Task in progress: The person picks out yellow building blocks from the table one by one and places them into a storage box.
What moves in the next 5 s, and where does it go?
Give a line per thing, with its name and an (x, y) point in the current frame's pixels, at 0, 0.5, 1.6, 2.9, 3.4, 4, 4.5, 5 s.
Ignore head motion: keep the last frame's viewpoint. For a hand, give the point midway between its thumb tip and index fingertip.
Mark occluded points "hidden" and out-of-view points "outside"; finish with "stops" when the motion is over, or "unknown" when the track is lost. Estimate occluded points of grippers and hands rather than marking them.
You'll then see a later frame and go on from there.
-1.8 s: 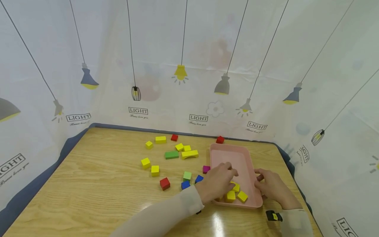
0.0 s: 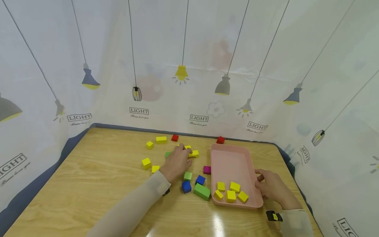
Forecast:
long yellow block: (191, 154) (190, 155) (190, 157) (200, 156) (210, 159) (219, 165) (225, 171) (223, 177)
left hand: (192, 156) (190, 156) (189, 157) (199, 158) (208, 159) (217, 165) (224, 170) (223, 171)

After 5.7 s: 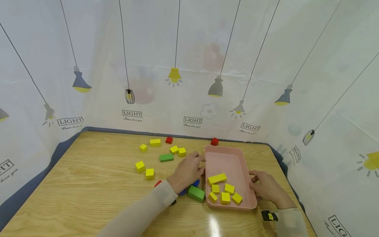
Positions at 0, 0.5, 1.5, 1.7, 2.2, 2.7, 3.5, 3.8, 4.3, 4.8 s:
yellow cube block: (182, 151) (182, 152) (183, 152) (184, 154) (185, 157) (187, 156) (200, 158) (206, 160) (211, 165) (211, 168)
left hand: (204, 162) (191, 156) (183, 152) (185, 153) (186, 155) (190, 156) (203, 156) (208, 158) (213, 164) (213, 165)

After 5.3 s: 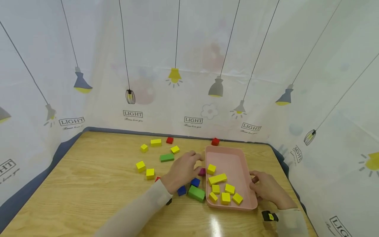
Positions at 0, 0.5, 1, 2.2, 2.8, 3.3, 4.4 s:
yellow cube block: (150, 173) (150, 173) (150, 173) (149, 172) (149, 170) (152, 168) (175, 167)
left hand: (202, 162) (179, 162) (157, 165) (155, 170) (155, 168) (157, 166) (179, 165)

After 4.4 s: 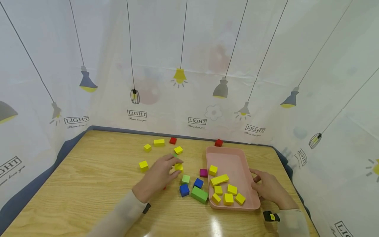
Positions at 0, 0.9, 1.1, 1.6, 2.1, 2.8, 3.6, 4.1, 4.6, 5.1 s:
yellow cube block: (179, 167) (206, 164) (210, 161) (213, 158) (212, 160) stops
left hand: (182, 166) (210, 163) (212, 160) (216, 156) (216, 156) (208, 155) (188, 150) (186, 150) (186, 152) (183, 154)

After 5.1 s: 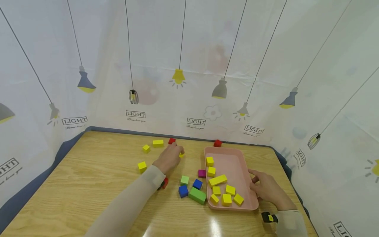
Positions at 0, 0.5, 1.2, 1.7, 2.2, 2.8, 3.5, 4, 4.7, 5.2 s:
small yellow block: (181, 154) (181, 155) (184, 155) (193, 155) (207, 160) (222, 168) (219, 170) stops
left hand: (182, 155) (184, 156) (186, 154) (195, 156) (210, 161) (221, 168) (216, 167) (195, 161) (157, 161) (150, 163)

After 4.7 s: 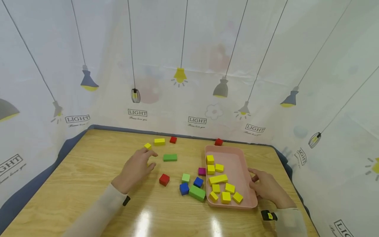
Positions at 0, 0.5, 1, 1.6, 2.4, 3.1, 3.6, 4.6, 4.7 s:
yellow cube block: (144, 164) (144, 164) (143, 164) (143, 164) (158, 163) (191, 171) (216, 175) (244, 185) (244, 185)
left hand: (159, 159) (152, 161) (149, 163) (149, 162) (164, 162) (195, 169) (219, 174) (245, 182) (244, 181)

